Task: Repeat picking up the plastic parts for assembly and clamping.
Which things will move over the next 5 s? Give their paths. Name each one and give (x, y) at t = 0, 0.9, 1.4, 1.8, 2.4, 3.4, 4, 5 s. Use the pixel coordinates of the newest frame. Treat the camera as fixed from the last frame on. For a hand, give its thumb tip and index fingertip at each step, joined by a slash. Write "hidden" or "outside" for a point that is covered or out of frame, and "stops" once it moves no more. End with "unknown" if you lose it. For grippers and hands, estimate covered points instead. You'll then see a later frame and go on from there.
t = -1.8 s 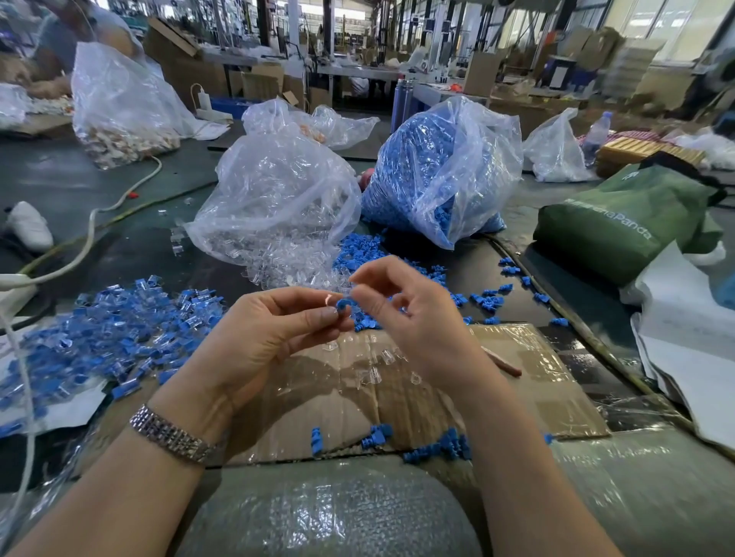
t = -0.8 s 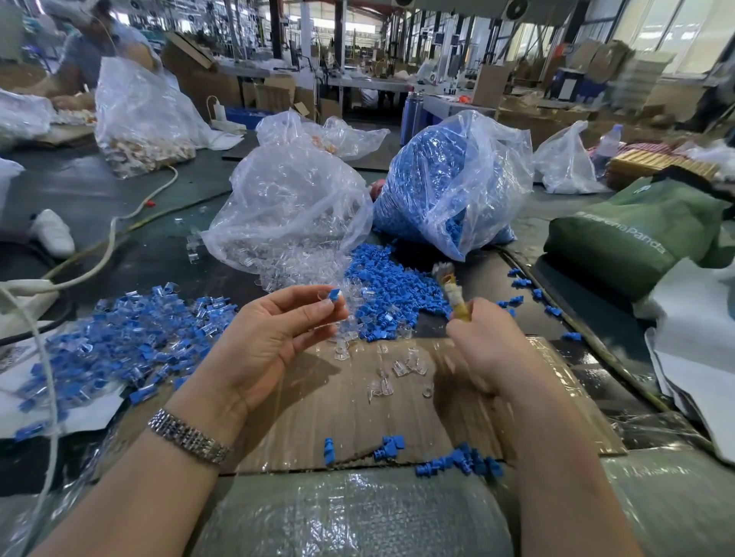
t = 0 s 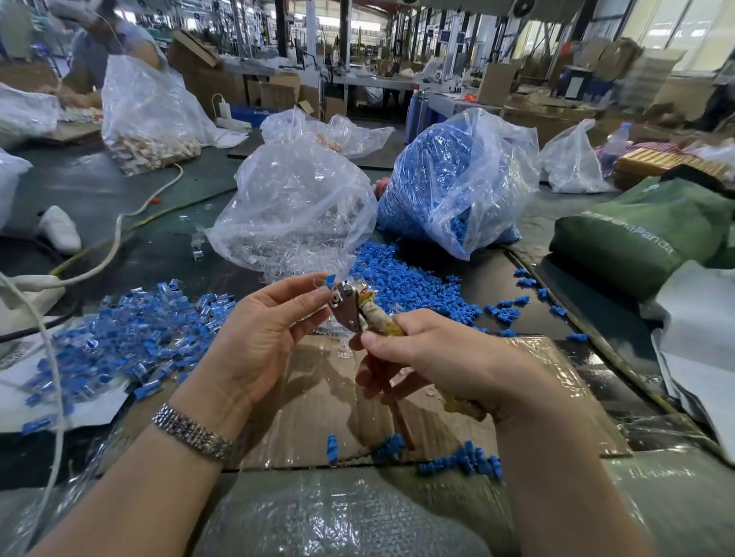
pliers with red and taped handles: (385, 339) (393, 328) (455, 342) (499, 363) (499, 363) (499, 363) (460, 335) (394, 340)
blue and clear plastic piece: (331, 283) (312, 277) hidden hidden hidden hidden hidden hidden
small clear plastic part: hidden hidden hidden (347, 341) (347, 311) (352, 315) (338, 299) (333, 294)
small blue plastic part: hidden hidden hidden hidden (370, 301) (360, 318) (346, 298) (342, 291)
left hand: (325, 297)/(333, 281) (315, 290)/(313, 277) (322, 321)/(329, 320) (358, 345)/(350, 343) (341, 315)/(354, 312) (351, 330)/(361, 318) (336, 316)/(347, 304) (334, 308)/(341, 289)
right hand: (362, 337)/(364, 362) (364, 325)/(375, 351) (431, 346)/(464, 352) (381, 326)/(372, 322) (379, 308)/(372, 299) (364, 319)/(362, 315) (451, 351)/(468, 360) (360, 336)/(372, 368)

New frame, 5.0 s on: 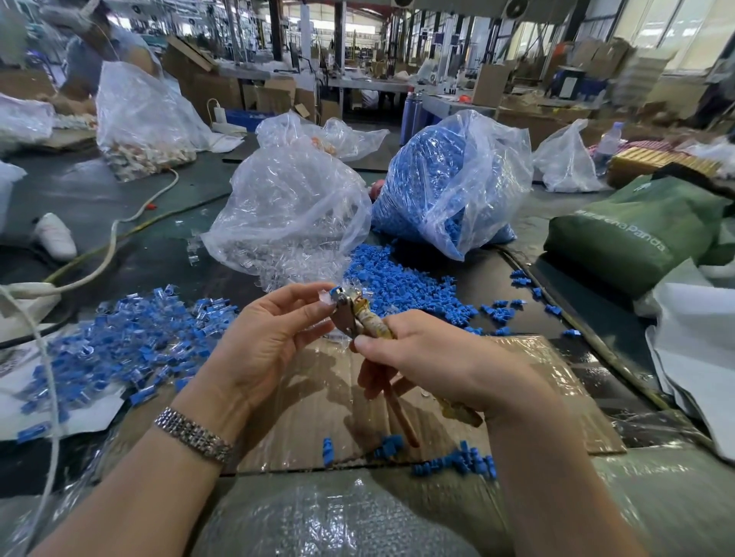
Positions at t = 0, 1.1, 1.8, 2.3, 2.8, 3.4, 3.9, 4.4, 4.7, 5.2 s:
pliers with red and taped handles: (381, 341) (452, 338) (496, 363) (496, 363) (496, 363) (496, 363) (496, 363) (450, 349) (473, 323) (392, 346)
small clear plastic part: hidden hidden hidden (342, 355) (342, 333) (347, 321) (348, 320) (340, 312) (333, 303) (324, 292)
small blue plastic part: hidden hidden hidden hidden (365, 317) (354, 323) (354, 322) (349, 311) (341, 301) (334, 288)
left hand: (327, 310)/(335, 291) (272, 315)/(283, 309) (356, 356)/(369, 341) (352, 355)/(353, 351) (341, 339)/(336, 328) (346, 338)/(354, 320) (348, 337)/(358, 323) (341, 326)/(352, 313) (333, 316)/(342, 302) (327, 309)/(336, 292)
right hand: (353, 338)/(366, 369) (437, 347)/(460, 353) (387, 326)/(385, 326) (375, 341)/(375, 337) (367, 319)/(368, 315) (358, 322)/(356, 323) (358, 324)/(356, 320) (433, 355)/(464, 362) (443, 313)/(442, 329) (358, 349)/(362, 364)

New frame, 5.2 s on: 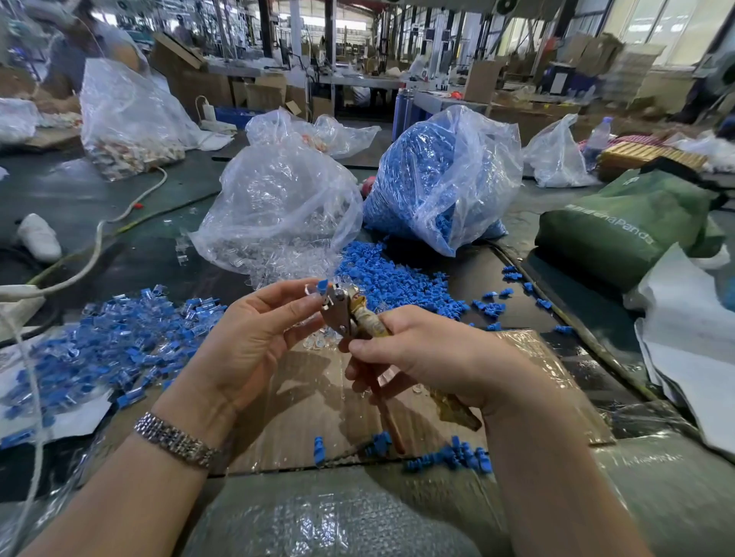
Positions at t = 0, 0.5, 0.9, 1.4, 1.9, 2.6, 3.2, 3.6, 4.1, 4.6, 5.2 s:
pliers with red and taped handles: (377, 342) (368, 342) (375, 330) (442, 333) (487, 350) (487, 350) (487, 350) (487, 350) (487, 350) (443, 343) (407, 328)
small blue plastic part: (323, 286) (326, 291) (301, 279) hidden hidden hidden hidden hidden hidden hidden hidden
small clear plastic part: hidden hidden hidden hidden hidden (337, 326) (332, 307) (337, 310) (337, 308) (325, 299) (308, 282)
small blue plastic part: hidden hidden hidden hidden hidden (350, 313) (357, 292) (344, 308) (346, 309) (335, 296) (312, 275)
left hand: (316, 307)/(325, 289) (322, 303)/(329, 287) (300, 292)/(302, 277) (293, 324)/(306, 316) (344, 343)/(353, 330) (338, 327)/(338, 325) (329, 314)/(334, 303) (332, 326)/(333, 309) (336, 325)/(350, 311) (324, 312)/(336, 298) (304, 290)/(312, 276)
right hand: (348, 346)/(353, 361) (332, 327)/(353, 368) (346, 320)/(365, 349) (431, 341)/(454, 345) (386, 317)/(373, 313) (355, 317)/(357, 315) (360, 301)/(361, 296) (353, 306)/(351, 302) (352, 310)/(348, 306) (430, 352)/(462, 353) (380, 328)/(394, 356)

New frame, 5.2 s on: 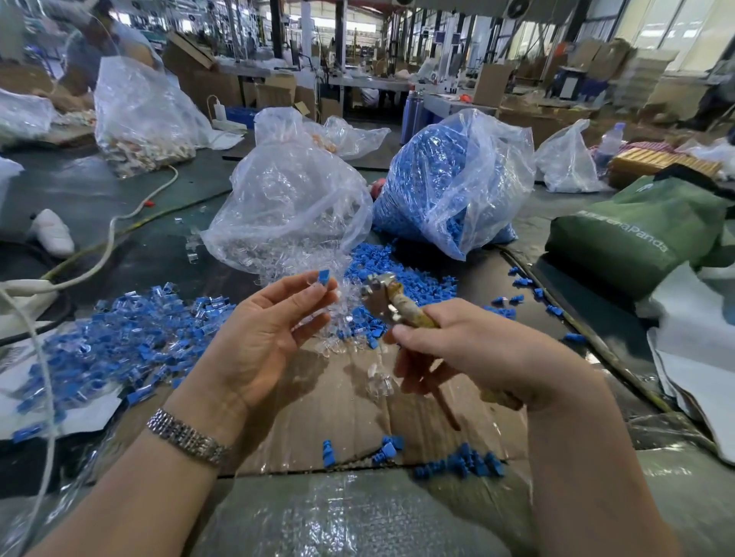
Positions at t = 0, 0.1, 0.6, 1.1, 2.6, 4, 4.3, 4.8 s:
pliers with red and taped handles: (423, 333) (397, 338) (381, 342) (424, 317) (508, 372) (457, 338) (453, 336) (436, 319)
small blue plastic part: (324, 277) (326, 280) (333, 289) hidden hidden hidden hidden hidden
small clear plastic part: hidden hidden hidden hidden (341, 306) (338, 304) (331, 300) (323, 287)
small blue plastic part: hidden hidden hidden hidden (367, 295) (348, 303) (338, 295) (326, 282)
left hand: (316, 291)/(324, 277) (320, 293)/(326, 279) (334, 304)/(337, 288) (271, 294)/(274, 287) (331, 317)/(342, 309) (333, 318)/(344, 307) (328, 311)/(337, 299) (316, 296)/(326, 282)
right hand: (392, 331)/(405, 360) (370, 338)/(385, 368) (350, 331)/(370, 362) (388, 319)/(412, 339) (376, 303)/(369, 297) (427, 342)/(459, 337) (439, 349)/(460, 360) (400, 312)/(400, 336)

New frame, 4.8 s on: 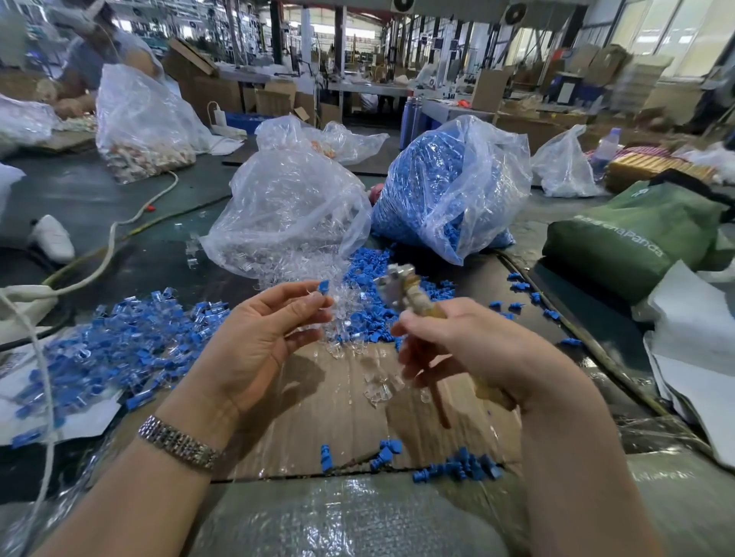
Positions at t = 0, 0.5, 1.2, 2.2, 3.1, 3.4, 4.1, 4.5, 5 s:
pliers with red and taped handles: (432, 324) (378, 346) (414, 322) (486, 356) (486, 356) (486, 356) (486, 356) (452, 342) (455, 335)
small clear plastic part: (320, 293) (327, 299) (286, 298) hidden hidden hidden hidden hidden hidden
small blue plastic part: (324, 287) (332, 295) (287, 292) hidden hidden hidden hidden hidden hidden
small clear plastic part: hidden hidden hidden (346, 359) (340, 333) (343, 317) (344, 321) (330, 308) (326, 305)
small blue plastic part: hidden hidden hidden hidden (346, 321) (350, 317) (350, 321) (340, 309) (335, 306)
left hand: (314, 301)/(324, 287) (328, 311)/(336, 295) (290, 301)/(289, 292) (359, 360)/(353, 354) (337, 322)/(338, 333) (341, 332)/(341, 326) (347, 336)/(352, 323) (331, 325)/(338, 315) (327, 321)/(332, 315)
right hand: (397, 317)/(397, 340) (349, 341)/(359, 370) (379, 322)/(402, 345) (402, 336)/(400, 332) (350, 315)/(350, 320) (354, 317)/(354, 317) (354, 322)/(352, 321) (428, 345)/(464, 332) (455, 350)/(465, 359)

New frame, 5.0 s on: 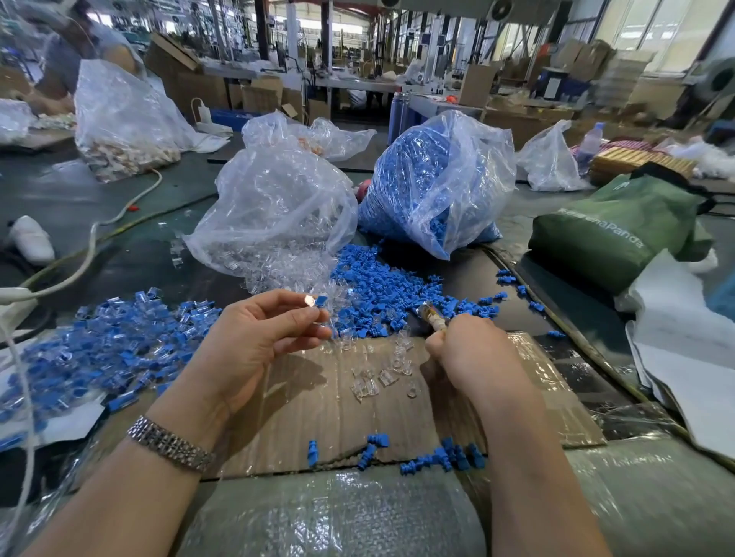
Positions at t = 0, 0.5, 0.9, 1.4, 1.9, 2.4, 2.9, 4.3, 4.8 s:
pliers with red and taped handles: (441, 328) (405, 321) (368, 340) (365, 341) (363, 340) (413, 308) (430, 322) (485, 358) (485, 358)
small blue plastic part: (320, 302) (312, 287) (316, 292) (318, 299) (316, 295) hidden hidden hidden hidden
left hand: (312, 318)/(318, 311) (303, 302)/(311, 287) (310, 306)/(315, 289) (314, 312)/(322, 295) (310, 308)/(319, 292) (295, 305)/(295, 295) (294, 325)/(311, 309) (325, 328)/(324, 312) (328, 324)/(344, 314)
right hand: (442, 343)/(452, 352) (383, 324)/(389, 346) (342, 341)/(354, 371) (338, 335)/(360, 367) (331, 331)/(351, 372) (381, 307)/(402, 333) (403, 326)/(435, 318) (354, 312)/(356, 306) (354, 311)/(352, 309)

